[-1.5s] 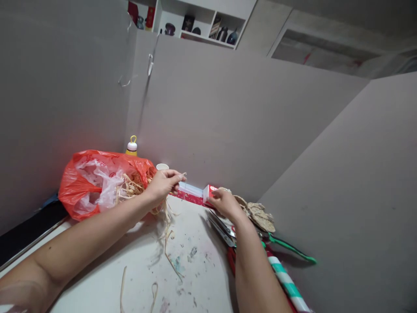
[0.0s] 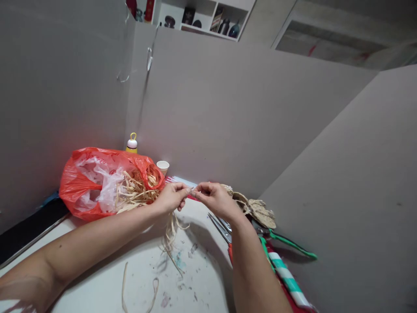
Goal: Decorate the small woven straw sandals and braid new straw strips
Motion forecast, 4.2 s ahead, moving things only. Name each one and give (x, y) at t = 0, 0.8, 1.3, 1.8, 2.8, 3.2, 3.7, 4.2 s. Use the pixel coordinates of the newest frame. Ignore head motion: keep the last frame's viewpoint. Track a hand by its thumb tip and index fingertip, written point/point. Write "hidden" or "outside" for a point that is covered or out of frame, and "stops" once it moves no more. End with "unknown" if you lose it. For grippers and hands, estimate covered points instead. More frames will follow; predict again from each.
bunch of straw strips: (172, 223) (169, 220) (169, 220) (170, 225) (171, 223) (171, 223) (170, 221) (166, 216)
left hand: (195, 188)/(190, 195) (202, 196)/(202, 204) (186, 182)/(186, 189) (198, 199)/(196, 207) (179, 186)/(178, 192) (202, 195)/(201, 202) (188, 182)/(186, 190) (187, 182)/(186, 188)
right hand: (191, 192)/(197, 199) (199, 189)/(202, 196) (188, 190)/(190, 199) (202, 184)/(203, 194) (184, 191)/(184, 199) (206, 188)/(208, 198) (190, 192)/(197, 202) (195, 183)/(193, 193)

